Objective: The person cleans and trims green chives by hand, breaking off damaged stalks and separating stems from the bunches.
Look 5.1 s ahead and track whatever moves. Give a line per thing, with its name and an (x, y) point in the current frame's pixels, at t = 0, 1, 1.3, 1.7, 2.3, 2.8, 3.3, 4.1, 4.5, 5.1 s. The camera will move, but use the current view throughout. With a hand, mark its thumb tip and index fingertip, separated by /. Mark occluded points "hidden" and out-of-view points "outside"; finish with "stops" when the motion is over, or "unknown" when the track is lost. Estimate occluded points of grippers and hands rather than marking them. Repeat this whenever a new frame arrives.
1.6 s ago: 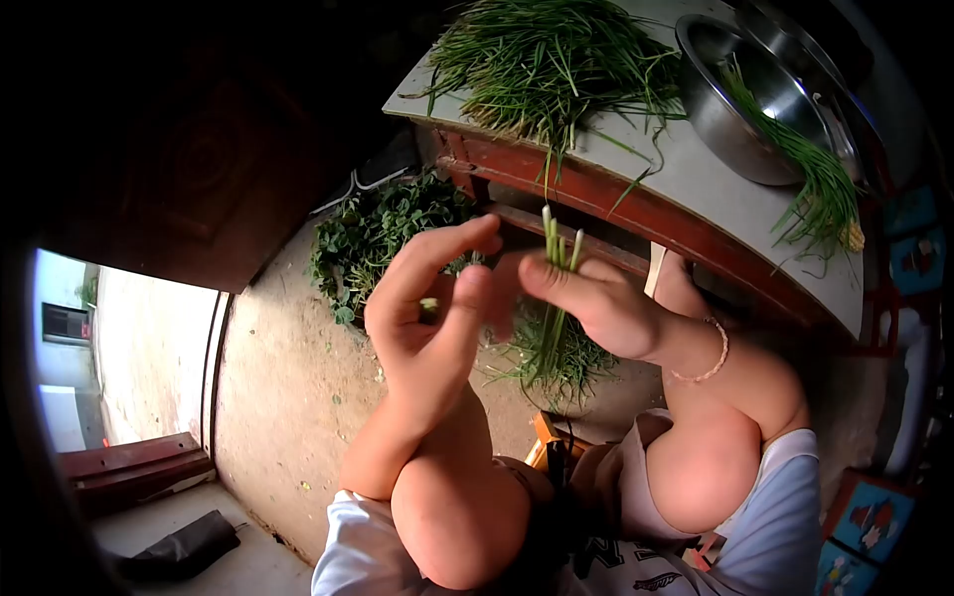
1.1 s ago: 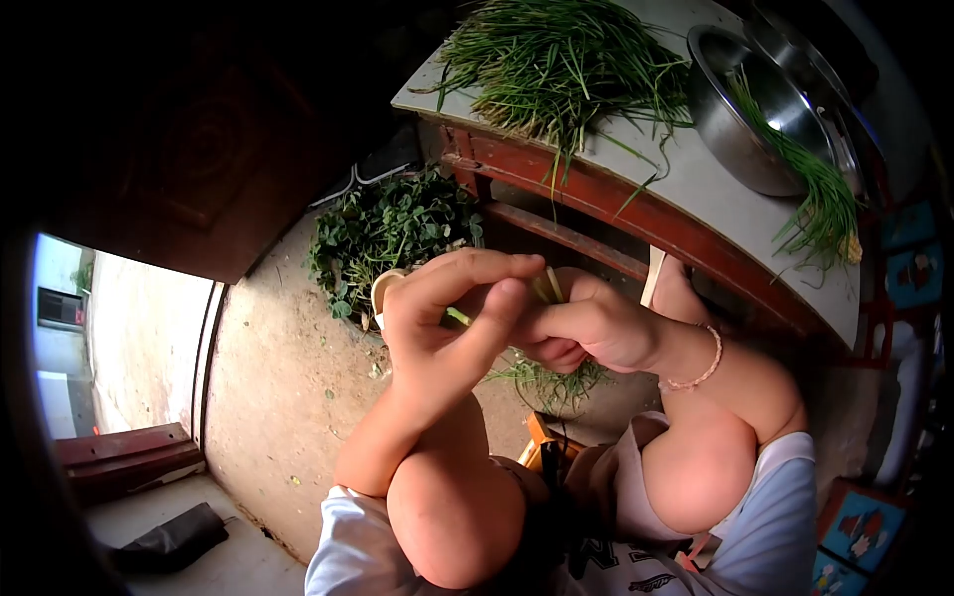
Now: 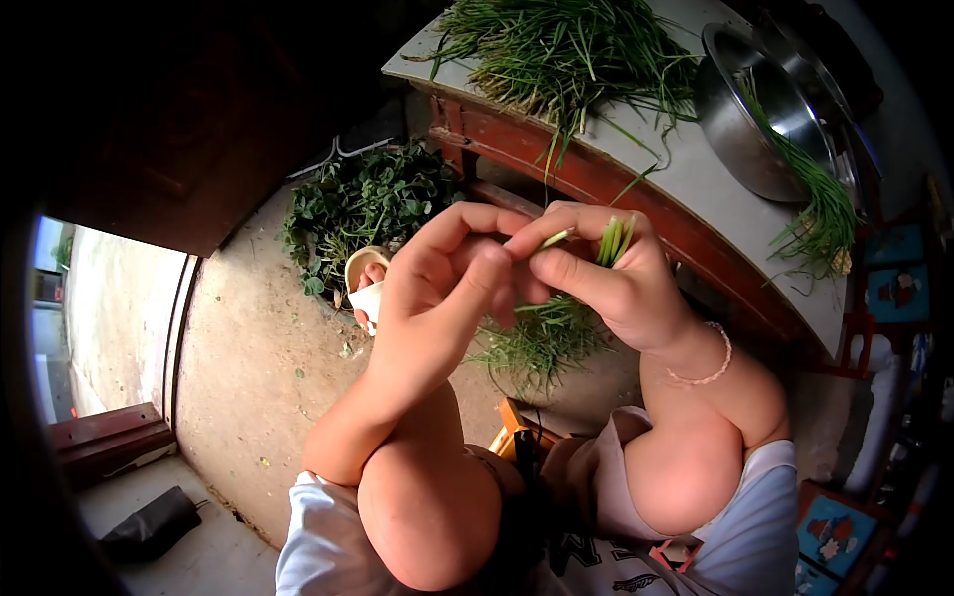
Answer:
small bunch of trimmed chives: (590, 283) (607, 278) (632, 262) (595, 275) (585, 277) (579, 274) (581, 271) (591, 252) (768, 271) (842, 534)
single chive stalk: (543, 246) (533, 261) (516, 252) (528, 251) (525, 256) (524, 258) (520, 258) (538, 234) (752, 249) (863, 508)
left hand: (509, 248)/(528, 227) (518, 277)/(511, 273) (499, 267)/(497, 272) (512, 267)/(511, 269) (510, 275)/(504, 278) (510, 275)/(513, 285) (501, 271)/(503, 298) (518, 238)/(546, 251) (547, 345)/(537, 362) (736, 539)/(742, 502)
right hand: (538, 259)/(518, 254) (548, 271)/(557, 269) (598, 204)/(610, 210) (529, 255)/(530, 245) (526, 268)/(533, 263) (520, 258)/(529, 259) (526, 260)/(533, 262) (555, 214)/(506, 224) (836, 197)/(807, 195) unknown

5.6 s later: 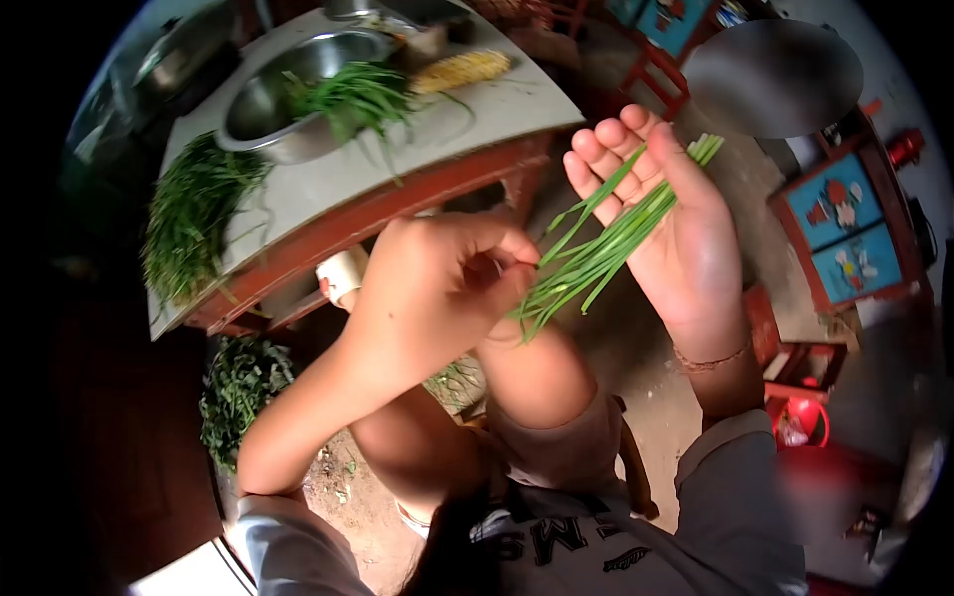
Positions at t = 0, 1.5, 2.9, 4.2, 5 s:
small bunch of trimmed chives: (626, 232) (697, 257) (690, 252) (664, 256) (663, 250)
left hand: (515, 270)/(522, 259) (649, 248)/(658, 253) (657, 255)/(660, 245) (650, 209)/(649, 212) (655, 248)/(654, 239)
right hand: (670, 128)/(629, 115) (728, 241)/(721, 233) (724, 240)/(714, 237) (686, 235)/(668, 243) (680, 240)/(657, 240)

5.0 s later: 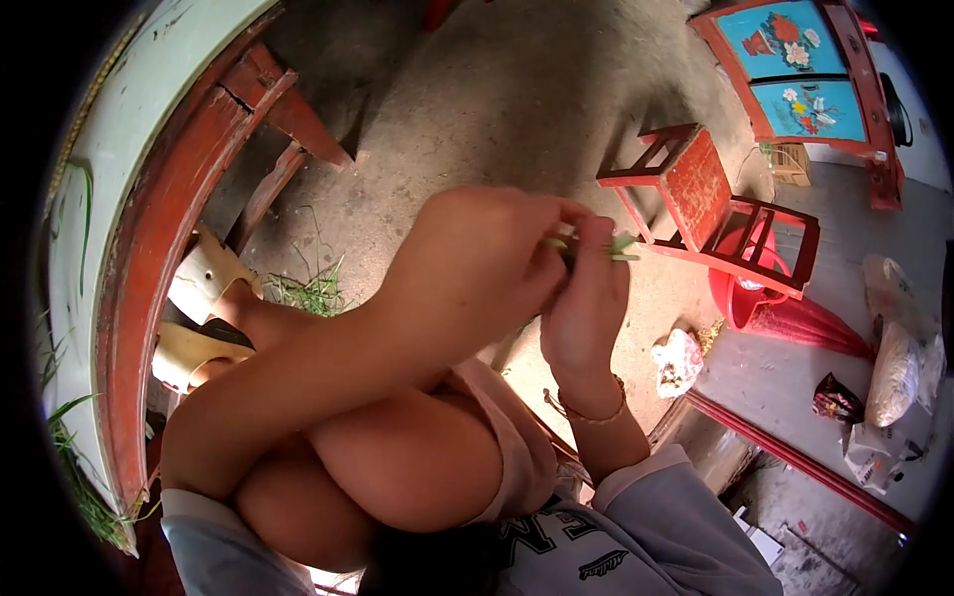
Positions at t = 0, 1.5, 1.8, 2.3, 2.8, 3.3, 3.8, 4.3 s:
small bunch of trimmed chives: (574, 250) (527, 281) (467, 305) (247, 539) hidden hidden hidden hidden
left hand: (553, 259)/(547, 239) (499, 270)/(513, 232) (402, 371)/(385, 337) unknown
right hand: (616, 213)/(557, 199) (551, 205)/(487, 203) (432, 285)/(357, 307) unknown

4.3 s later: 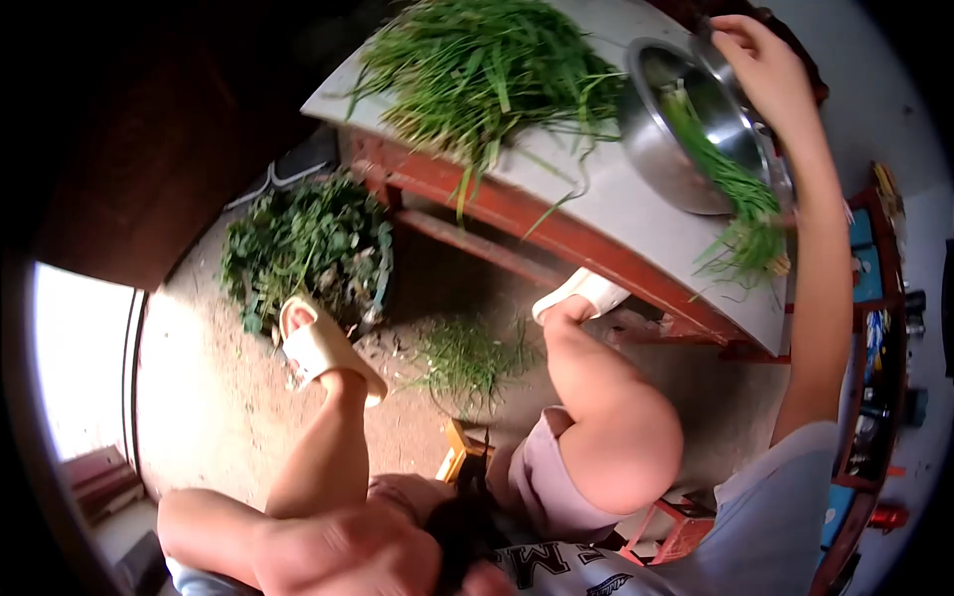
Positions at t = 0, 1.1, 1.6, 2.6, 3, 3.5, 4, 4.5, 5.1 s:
large bunch of untrimmed chives: hidden (467, 22) (467, 22) (488, 16) (526, 2) (521, 54) (512, 59) (517, 47) (523, 58)
left hand: outside/(517, 584) (408, 411)/(415, 396) (384, 383)/(392, 371) (314, 325)/(324, 319) (321, 343)/(327, 339) (327, 364)/(333, 360) (320, 357)/(328, 350) (321, 326)/(328, 312) (476, 123)/(458, 55)
right hand: (719, 37)/(714, 23) (465, 28)/(463, 30) (438, 38)/(431, 24) (467, 21)/(483, 3) outside (501, 62)/outside (496, 66)/(489, 16) (497, 36)/(486, 6) (494, 47)/(482, 38)

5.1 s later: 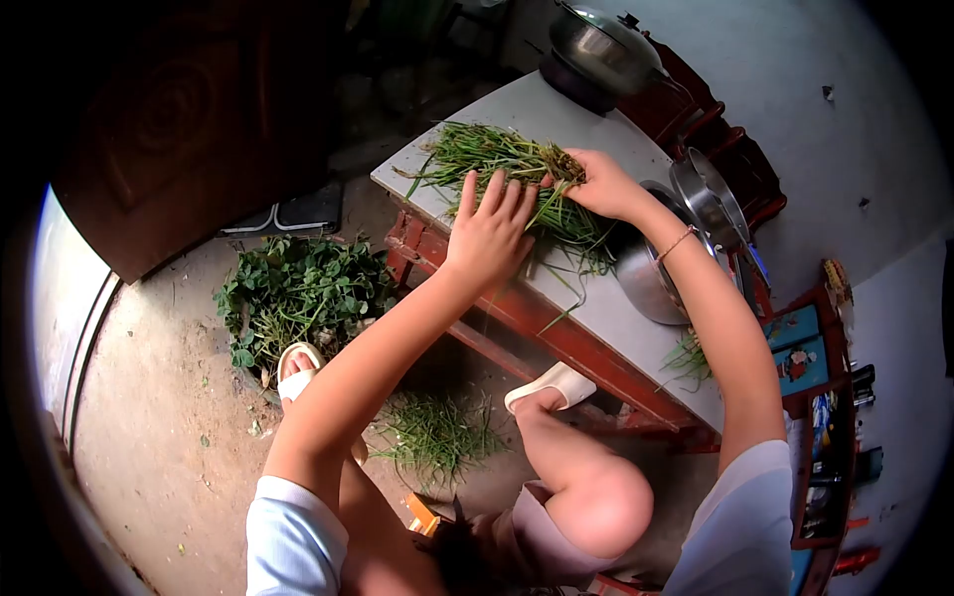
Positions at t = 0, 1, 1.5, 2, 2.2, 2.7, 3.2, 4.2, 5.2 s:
large bunch of untrimmed chives: (572, 197) (609, 186) (594, 193) (590, 213) (607, 209) (633, 225) (656, 236) (650, 304) (675, 328)
left hand: (528, 239)/(533, 185) (538, 243)/(544, 189) (535, 243)/(545, 196) (554, 241)/(558, 188) (553, 244)/(557, 187) unknown
right hand: (555, 184)/(546, 172) (621, 133)/(619, 142) (573, 152)/(575, 146) (579, 164)/(580, 169) (611, 161)/(609, 174) (664, 185)/(656, 205) (702, 206)/(692, 222) (672, 349)/(685, 335) (706, 373)/(709, 361)

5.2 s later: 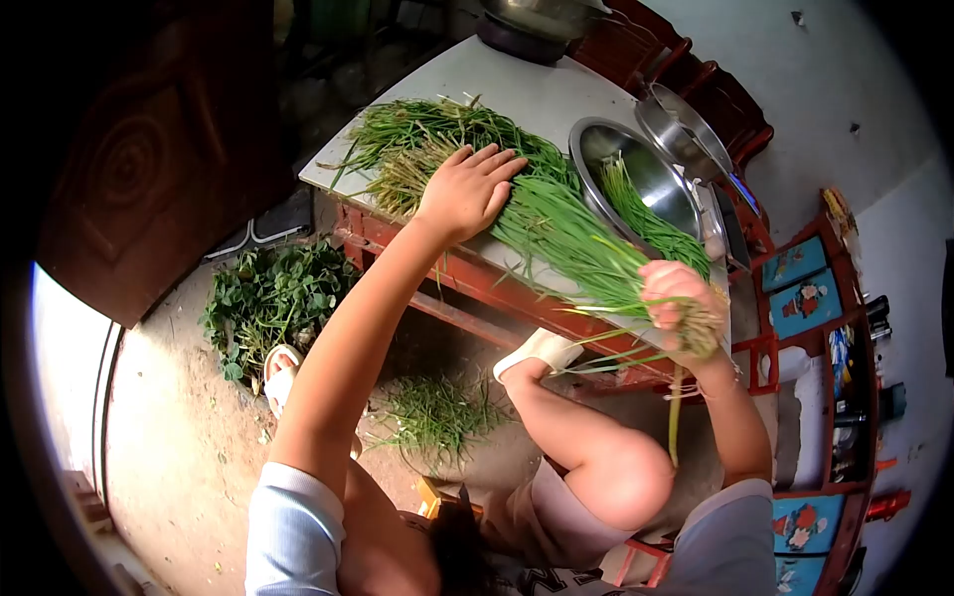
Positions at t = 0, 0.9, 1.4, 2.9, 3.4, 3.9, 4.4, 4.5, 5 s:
large bunch of untrimmed chives: (611, 268) (681, 394) (645, 480) (406, 401) (405, 398) (378, 384) (348, 371) stops
left hand: (505, 183)/(520, 156) (511, 192)/(528, 164) (510, 179)/(527, 150) (421, 411)/(445, 408) (417, 431)/(433, 408) (390, 403)/(406, 391) (363, 360)/(354, 368) (365, 358)/(356, 366) (356, 347)/(362, 353)
right hand: (655, 319)/(660, 304) (810, 420)/(789, 402) (767, 471)/(743, 465) (394, 377)/(396, 376) (422, 323)/(403, 322) (449, 301)/(431, 334) (517, 346)/(509, 340) (510, 334)/(500, 327) (480, 389)/(467, 388)

